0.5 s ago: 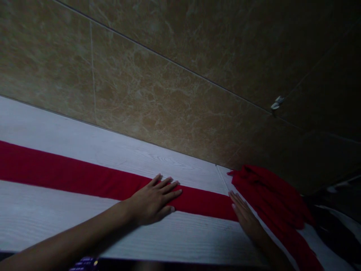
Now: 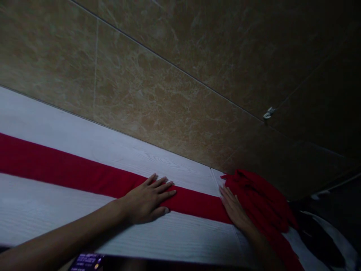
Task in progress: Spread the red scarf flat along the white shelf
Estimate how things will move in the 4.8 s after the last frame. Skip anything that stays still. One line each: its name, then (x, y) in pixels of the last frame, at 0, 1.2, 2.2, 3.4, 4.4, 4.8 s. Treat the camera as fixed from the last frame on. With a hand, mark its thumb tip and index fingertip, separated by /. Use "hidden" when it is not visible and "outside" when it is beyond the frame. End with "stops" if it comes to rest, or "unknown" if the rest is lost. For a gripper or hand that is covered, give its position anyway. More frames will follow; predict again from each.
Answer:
long red fringed scarf: (118, 183) (116, 183) (123, 184) (150, 191) (146, 190) (146, 190)
left hand: (170, 211)/(177, 193) (169, 211)/(176, 193) (170, 212)/(178, 193) (123, 177)/(132, 160) (115, 187)/(128, 170) (69, 170)/(86, 155)
right hand: (221, 196)/(217, 188) (220, 193)/(223, 209) (215, 204)/(211, 191) (174, 201)/(174, 186) (162, 202)/(163, 185) (186, 204)/(187, 189)

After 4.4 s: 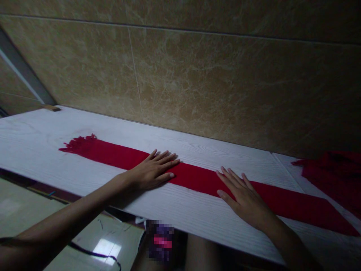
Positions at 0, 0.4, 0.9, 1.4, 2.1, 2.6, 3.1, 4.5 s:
left hand: (173, 176)/(179, 161) (140, 163)/(147, 152) (94, 151)/(101, 147) (174, 169)/(178, 155) (161, 167)/(166, 156) (109, 151)/(116, 142) (114, 142)/(118, 136) (148, 169)/(155, 165)
right hand: (218, 192)/(215, 174) (247, 195)/(243, 179) unknown

